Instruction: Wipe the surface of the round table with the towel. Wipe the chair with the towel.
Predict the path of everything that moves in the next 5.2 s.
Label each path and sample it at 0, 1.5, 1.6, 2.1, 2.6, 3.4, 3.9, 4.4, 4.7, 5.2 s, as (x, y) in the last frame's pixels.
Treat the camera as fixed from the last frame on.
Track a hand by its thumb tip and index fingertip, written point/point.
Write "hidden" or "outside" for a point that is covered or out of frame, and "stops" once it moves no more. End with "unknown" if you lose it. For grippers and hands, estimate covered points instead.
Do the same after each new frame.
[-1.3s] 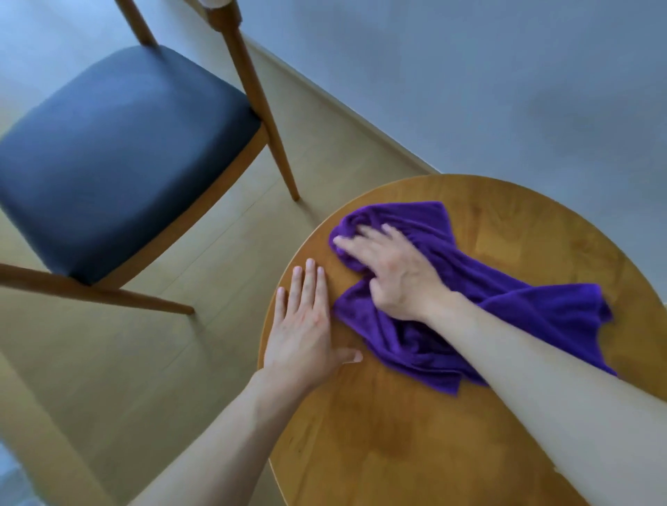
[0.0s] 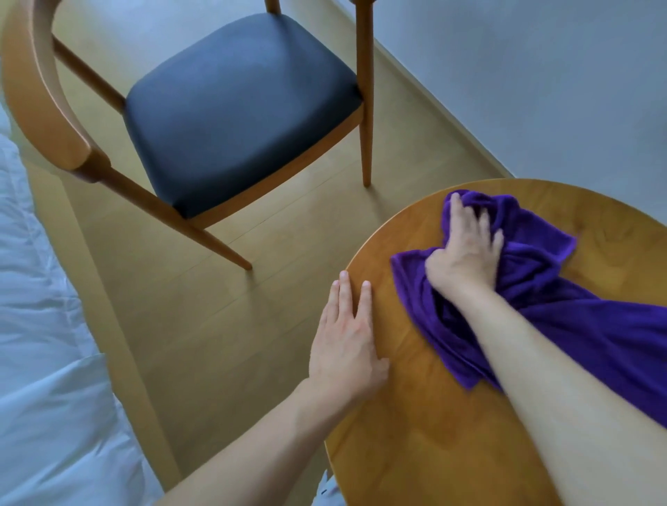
purple towel: (521, 297) (491, 387) (498, 395) (492, 420) (537, 475) outside outside hidden hidden hidden
left hand: (391, 345)/(365, 270) (341, 375)/(346, 329) (351, 383)/(344, 323) (332, 400)/(344, 340) (363, 437)/(366, 379) outside outside unknown
right hand: (443, 255)/(457, 196) (373, 395)/(353, 330) (400, 409)/(374, 342) (369, 443)/(349, 376) (432, 494)/(432, 411) outside outside unknown

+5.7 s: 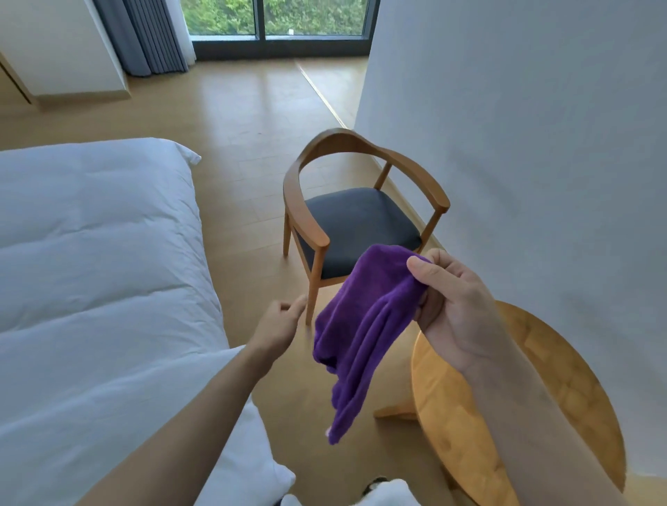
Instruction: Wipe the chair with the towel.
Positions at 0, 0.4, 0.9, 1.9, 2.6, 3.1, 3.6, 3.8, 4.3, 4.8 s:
purple towel: (367, 318) (369, 260) (348, 204) (300, 146) (309, 137) (284, 157) (310, 204) (312, 206) (316, 227) (319, 236)
left hand: (307, 293)/(302, 308) (312, 288)/(321, 297) (282, 205)/(277, 179) (251, 104)/(254, 105) (294, 101)/(294, 104) (290, 135)/(288, 134) (312, 187)/(313, 186) (316, 198)/(319, 197) (305, 200)/(307, 204) (306, 199)/(302, 200)
right hand: (412, 265)/(409, 269) (424, 196)/(424, 203) (402, 166)/(408, 167) (357, 157)/(355, 157) (337, 152)/(355, 158) (300, 177)/(312, 187) (322, 220)/(326, 224) (309, 208)/(328, 214) (308, 214)/(317, 225) (327, 231)/(332, 245)

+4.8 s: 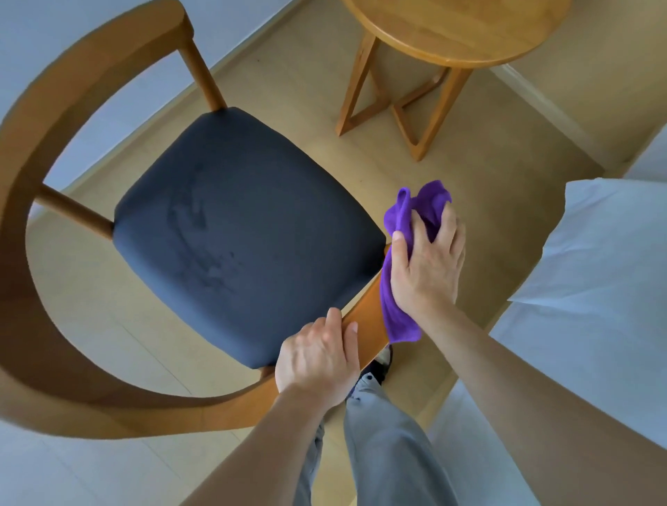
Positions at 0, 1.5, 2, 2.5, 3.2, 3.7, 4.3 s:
purple towel: (412, 248) (398, 261) (392, 281) (395, 268) (393, 269) (398, 258) (394, 263)
right hand: (401, 234)/(410, 217) (402, 221)/(408, 200) (371, 281)/(399, 241) (388, 247)/(438, 217) (387, 256)/(397, 231) (394, 236)/(404, 223) (388, 224)/(393, 233)

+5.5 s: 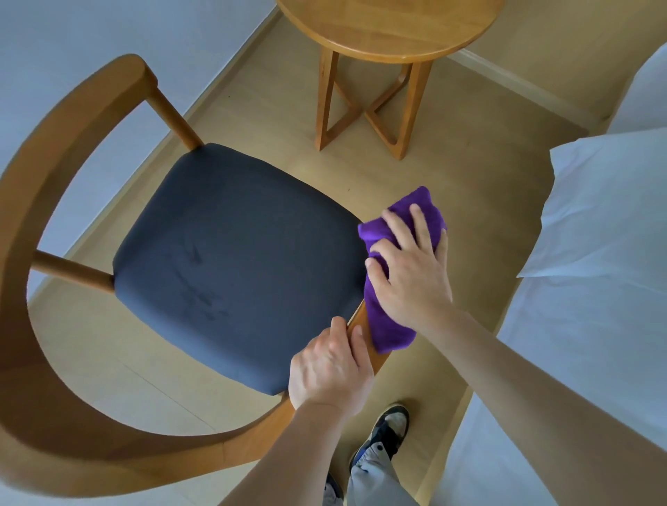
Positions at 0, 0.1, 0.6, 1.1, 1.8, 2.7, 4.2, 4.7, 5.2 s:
purple towel: (399, 263) (400, 261) (396, 256) (401, 244) (398, 238) (408, 272) (384, 278) (386, 284) (394, 259)
right hand: (372, 260)/(372, 262) (380, 248)/(370, 259) (388, 229)/(397, 200) (390, 211)/(389, 203) (390, 212)/(387, 219) (404, 233)/(437, 222) (373, 280)/(367, 244) (373, 277)/(370, 248) (394, 223)/(397, 201)

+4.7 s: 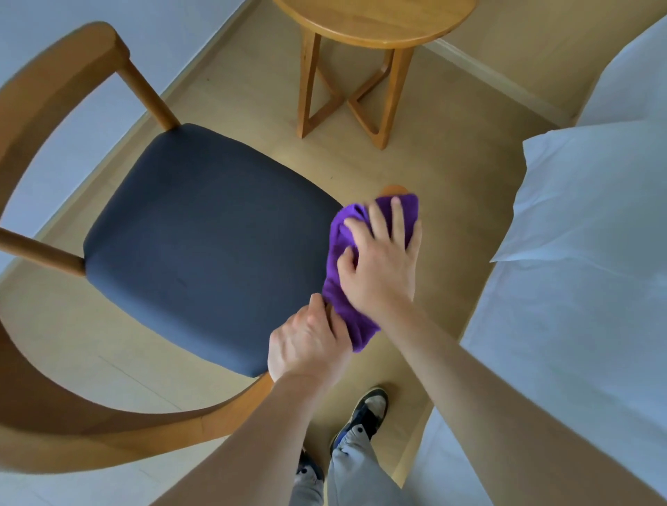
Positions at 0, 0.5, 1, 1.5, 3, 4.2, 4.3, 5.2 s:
purple towel: (365, 263) (373, 239) (374, 243) (362, 276) (375, 249) (366, 270) (373, 257) (324, 323)
left hand: (329, 311)/(326, 326) (332, 303)/(325, 323) (332, 303)/(323, 322) (322, 311)/(319, 320) (237, 368)/(235, 402) stops
right hand: (352, 255)/(350, 227) (373, 203)/(376, 182) (371, 192)/(369, 181) (350, 263)/(347, 235) (355, 227)/(358, 235) (347, 284)/(345, 276) (350, 257)/(348, 253) (311, 317)/(349, 275)

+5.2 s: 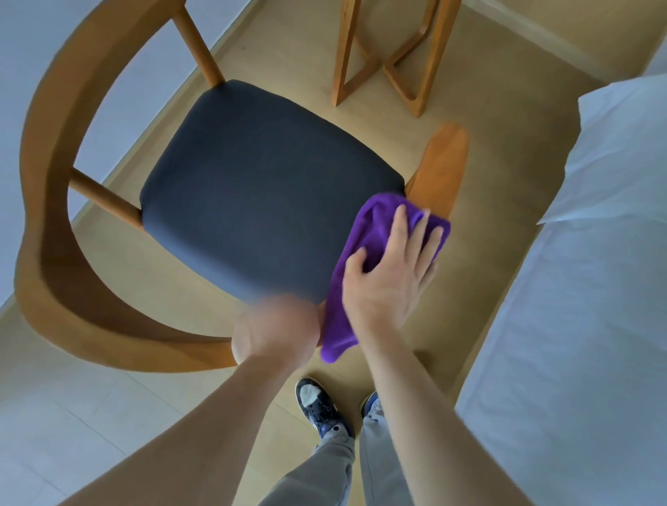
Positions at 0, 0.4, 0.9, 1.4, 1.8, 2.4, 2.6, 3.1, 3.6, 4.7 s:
purple towel: (377, 259) (407, 225) (418, 236) (397, 253) (407, 236) (412, 231) (382, 266) (387, 261) (397, 256) (316, 322)
left hand: (291, 299)/(289, 328) (291, 298)/(290, 330) (293, 298)/(292, 330) (292, 300)/(288, 331) (290, 297)/(290, 328) (284, 300)/(282, 330) (289, 299)/(285, 327) (293, 299)/(290, 328) (294, 294)/(295, 324) (208, 314)/(179, 336)
right hand: (364, 252)/(404, 210) (394, 210)/(413, 165) (397, 235)/(391, 199) (372, 276)/(362, 237) (378, 233)/(374, 211) (396, 226)/(385, 197) (363, 287)/(351, 251) (374, 261)/(405, 255) (392, 219)/(414, 242) (298, 308)/(318, 309)

